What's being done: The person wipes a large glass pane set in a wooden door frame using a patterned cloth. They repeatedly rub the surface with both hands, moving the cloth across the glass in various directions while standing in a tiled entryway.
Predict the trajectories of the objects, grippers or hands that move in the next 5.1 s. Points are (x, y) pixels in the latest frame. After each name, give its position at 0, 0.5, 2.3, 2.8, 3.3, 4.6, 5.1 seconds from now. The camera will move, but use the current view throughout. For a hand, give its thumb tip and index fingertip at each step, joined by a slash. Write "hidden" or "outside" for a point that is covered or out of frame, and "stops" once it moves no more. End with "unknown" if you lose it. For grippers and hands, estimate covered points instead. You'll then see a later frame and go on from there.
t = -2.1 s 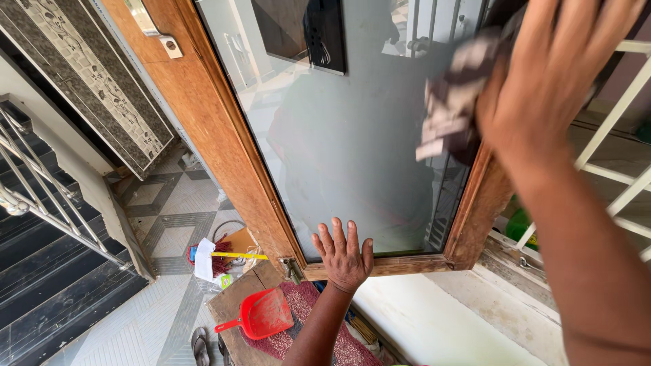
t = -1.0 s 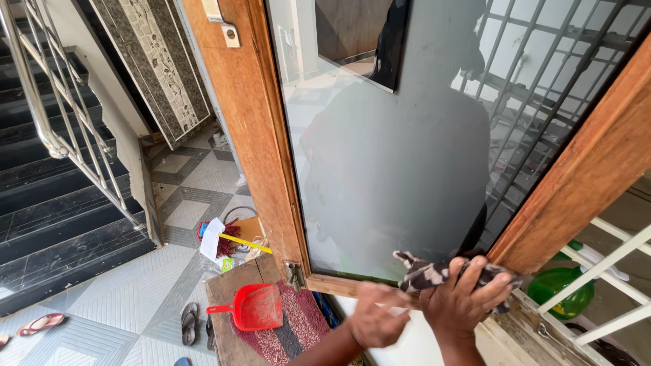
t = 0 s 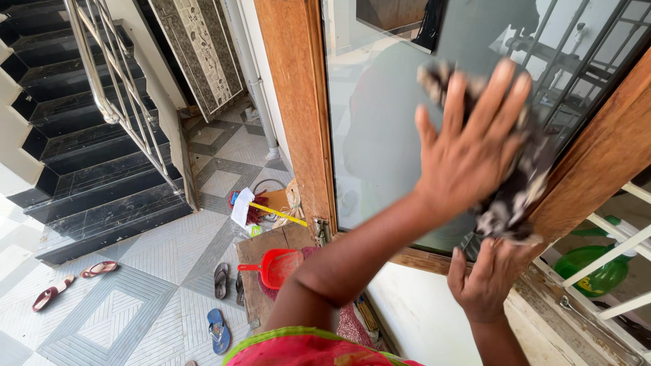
zebra-patterned cloth: (503, 153) (587, 192) hidden (404, 241) (400, 255) (427, 276) (447, 299)
wood-framed glass window shutter: (427, 122) (427, 109) (426, 139) (452, 98) (444, 121) (432, 114) (432, 114)
left hand: (527, 128)/(525, 80) (621, 54)/(630, 10) unknown
right hand: (458, 251)/(489, 239) (482, 230)/(520, 204) (488, 250)/(509, 230) (490, 253)/(510, 231) (449, 269)/(460, 249) (474, 270)/(475, 245) (480, 271)/(476, 249)

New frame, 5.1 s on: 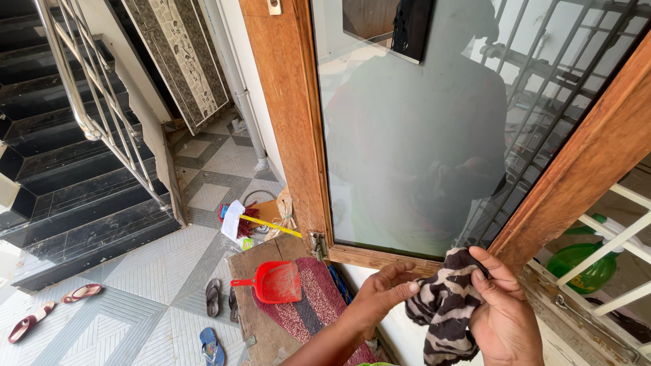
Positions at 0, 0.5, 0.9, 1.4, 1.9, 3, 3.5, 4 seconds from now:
zebra-patterned cloth: (448, 303) (439, 273) (454, 273) (512, 261) (505, 84) (536, 77) (441, 13) (379, 232)
wood-framed glass window shutter: (432, 127) (432, 127) (432, 127) (432, 127) (398, 119) (408, 117) (398, 125) (430, 108)
left hand: (415, 284)/(412, 265) (399, 243)/(398, 221) (415, 240)/(425, 222) (458, 255)/(473, 233) (392, 153)/(375, 118) (380, 204)/(373, 179) (359, 226)/(362, 205) (351, 247)/(350, 233)
right hand: (478, 273)/(473, 251) (489, 266)/(491, 242) (522, 256)/(529, 236) (413, 244)/(441, 225) (412, 110)/(446, 47) (482, 98)/(499, 60) (378, 57)/(373, 7) (341, 229)/(342, 221)

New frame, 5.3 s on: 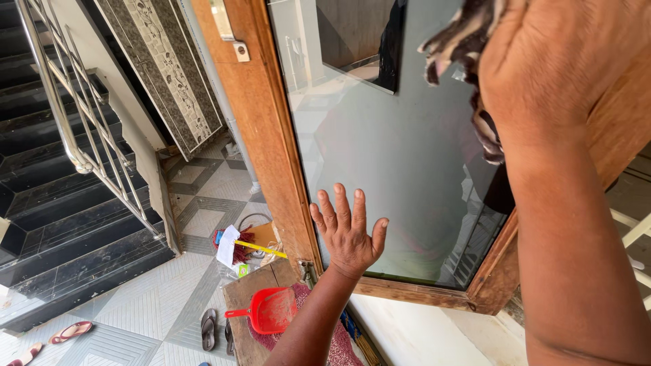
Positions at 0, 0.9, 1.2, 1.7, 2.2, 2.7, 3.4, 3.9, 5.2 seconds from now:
zebra-patterned cloth: hidden (425, 284) (441, 313) (487, 242) outside (558, 113) (455, 280) (444, 292) (391, 294)
wood-framed glass window shutter: (392, 147) (407, 141) (402, 143) (402, 128) (404, 128) (397, 122) (402, 126) (410, 142) (408, 160)
left hand: (383, 218)/(357, 190) (384, 215)/(357, 185) (384, 216)/(358, 187) (382, 217)/(355, 188) (383, 221)/(357, 192) (382, 219)/(354, 190) (374, 219)/(349, 190) (378, 229)/(355, 200) (376, 237)/(360, 210)

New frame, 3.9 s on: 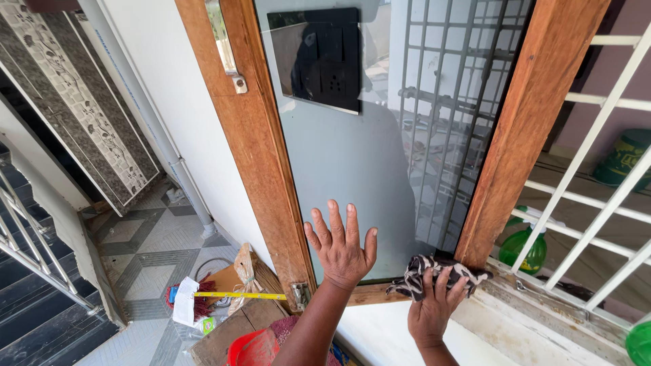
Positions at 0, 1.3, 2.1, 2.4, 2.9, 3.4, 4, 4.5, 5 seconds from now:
zebra-patterned cloth: (432, 277) (385, 293) (390, 123) (394, 144) (374, 212) (374, 224) (364, 280) (360, 136) (372, 208)
wood-framed glass window shutter: (387, 147) (385, 164) (371, 174) (376, 178) (374, 174) (383, 175) (383, 171) (383, 177) (371, 186)
left hand: (373, 228)/(350, 205) (371, 236)/(355, 213) (366, 245)/(352, 223) (364, 261)/(349, 257) (384, 274)/(389, 255) (393, 244)/(382, 210) (388, 293)/(377, 266) (390, 161)/(368, 126) (397, 227)/(386, 197)
right hand: (420, 289)/(429, 268) (380, 299)/(376, 283) (378, 127)/(410, 81) (322, 182)/(340, 144) (321, 246)/(332, 212) (338, 264)/(346, 232) (414, 284)/(431, 261) (411, 283)/(428, 259) (416, 286)/(433, 263)

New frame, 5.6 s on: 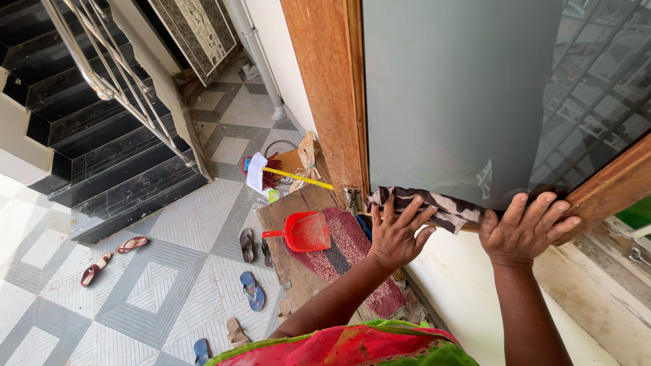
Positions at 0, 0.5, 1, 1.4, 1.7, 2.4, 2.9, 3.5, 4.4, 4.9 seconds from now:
zebra-patterned cloth: (425, 206) (519, 131) (473, 99) (548, 160) (540, 199) (490, 220) (540, 132) (556, 118) (515, 210) outside
wood-framed glass window shutter: (478, 91) (483, 84) (455, 133) (455, 140) (467, 143) (472, 134) (467, 116) (460, 82) (496, 70) (486, 86)
left hand: (433, 230)/(434, 207) (541, 160)/(550, 118) (515, 162)/(563, 131) (494, 205)/(549, 181) (523, 210)/(555, 196) (467, 254)/(483, 236) (462, 187)/(470, 166) (455, 189)/(469, 169) (457, 184)/(468, 162) (456, 187)/(466, 167)
right hand: (490, 213)/(527, 191) (493, 213)/(530, 194) (506, 219)/(537, 201) (495, 222)/(542, 204) (493, 241)/(519, 219) (469, 242)/(507, 221) (513, 135)/(598, 104) (541, 114)/outside (470, 216)/(503, 206) (625, 81)/outside

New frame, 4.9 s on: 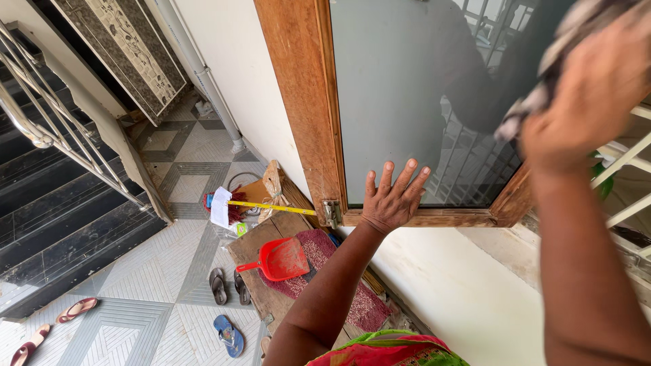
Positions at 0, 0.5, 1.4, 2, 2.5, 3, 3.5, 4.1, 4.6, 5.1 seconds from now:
zebra-patterned cloth: (559, 61) (567, 61) (502, 213) (465, 216) (368, 217) (454, 224) (408, 191) (297, 66) (329, 170) (329, 199)
wood-framed glass window shutter: (432, 102) (422, 107) (425, 113) (423, 113) (438, 110) (433, 104) (428, 113) (406, 121) (411, 123) (417, 117)
left hand: (421, 188)/(427, 169) (416, 189)/(422, 171) (415, 198)/(422, 178) (375, 264)/(380, 242) (349, 259)/(343, 238) (371, 261)/(369, 239) (382, 256)/(380, 233) (334, 190)/(314, 166) (323, 211)/(307, 188) (351, 220)/(327, 194)
right hand: (531, 88)/(557, 58) (606, 35)/(608, 41) (479, 214)/(516, 205) (443, 226)/(446, 217) (361, 233)/(346, 217) (426, 234)/(424, 219) (387, 210)/(378, 192) (292, 73)/(275, 45) (309, 201)/(297, 172) (340, 243)/(334, 212)

